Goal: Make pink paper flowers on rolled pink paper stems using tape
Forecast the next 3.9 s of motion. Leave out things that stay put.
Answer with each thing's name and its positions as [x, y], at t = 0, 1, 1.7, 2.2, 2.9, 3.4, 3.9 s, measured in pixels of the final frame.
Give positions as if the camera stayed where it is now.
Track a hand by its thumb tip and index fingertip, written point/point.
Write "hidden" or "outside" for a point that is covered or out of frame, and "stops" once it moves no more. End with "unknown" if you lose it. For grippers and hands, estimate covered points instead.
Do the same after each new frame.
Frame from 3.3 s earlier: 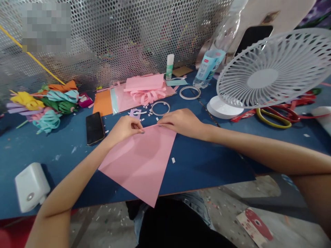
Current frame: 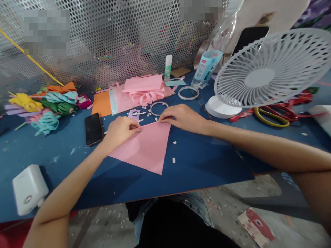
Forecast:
pink paper sheet rolled into a stem: [145, 145] [146, 143] [148, 146] [148, 148] [148, 149] [150, 139] [152, 142]
left hand: [140, 130]/[139, 132] [138, 133]/[140, 134] [142, 139]/[144, 141] [141, 139]/[145, 141] [139, 141]/[144, 142] [144, 127]/[145, 129] [145, 133]/[147, 134]
right hand: [162, 120]/[159, 123] [163, 122]/[163, 123] [161, 125]/[158, 127] [162, 127]/[159, 130] [160, 129]/[157, 133] [161, 124]/[159, 127] [161, 123]/[158, 126]

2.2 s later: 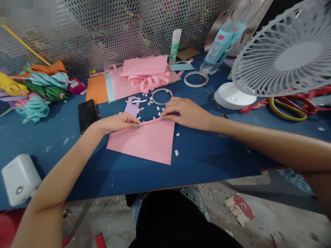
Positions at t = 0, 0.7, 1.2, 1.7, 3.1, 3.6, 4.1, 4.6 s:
pink paper sheet rolled into a stem: [147, 139] [148, 140] [151, 129] [153, 132] [155, 124] [154, 121] [155, 119] [157, 120]
left hand: [140, 129]/[145, 131] [138, 131]/[143, 133] [144, 116]/[145, 118] [145, 123]/[148, 123] [144, 117]/[149, 116] [146, 118]/[150, 116] stops
right hand: [165, 116]/[161, 120] [162, 119]/[159, 122] [163, 113]/[161, 116] [164, 112]/[160, 115] [164, 111]/[159, 114] [165, 110]/[160, 111] stops

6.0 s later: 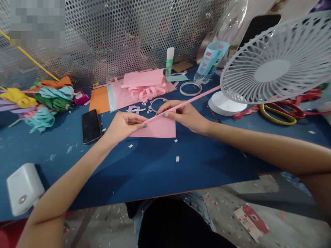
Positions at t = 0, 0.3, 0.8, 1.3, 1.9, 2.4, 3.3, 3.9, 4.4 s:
pink paper sheet rolled into a stem: [161, 121] [162, 125] [163, 125] [163, 123] [162, 123] [164, 123] [163, 119] [177, 115] [223, 59]
left hand: [147, 126]/[148, 121] [151, 135]/[153, 135] [151, 140]/[148, 136] [151, 134]/[152, 135] [152, 136]/[151, 135] [154, 137]/[151, 134] [155, 134]/[150, 132] [162, 128]/[149, 128] [152, 92]/[154, 88]
right hand: [161, 114]/[159, 114] [161, 119]/[160, 120] [160, 121]/[158, 123] [161, 119]/[160, 120] [161, 123]/[158, 123] [159, 127]/[155, 127] [157, 125]/[157, 127] [158, 127]/[152, 126] [197, 77]/[184, 87]

